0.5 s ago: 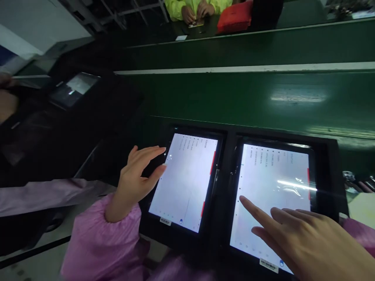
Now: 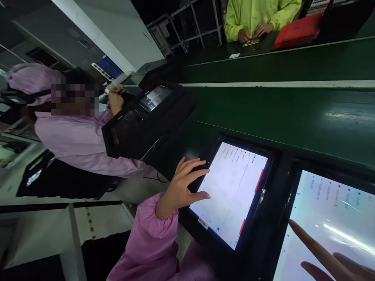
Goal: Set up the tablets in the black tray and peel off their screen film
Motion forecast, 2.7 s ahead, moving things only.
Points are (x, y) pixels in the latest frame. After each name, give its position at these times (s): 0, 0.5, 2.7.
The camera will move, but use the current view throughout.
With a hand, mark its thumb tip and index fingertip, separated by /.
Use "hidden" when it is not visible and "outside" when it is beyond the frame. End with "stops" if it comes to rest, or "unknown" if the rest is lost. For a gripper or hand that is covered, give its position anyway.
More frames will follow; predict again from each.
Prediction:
left hand: (211, 194)/(210, 172) (205, 185)/(210, 169) unknown

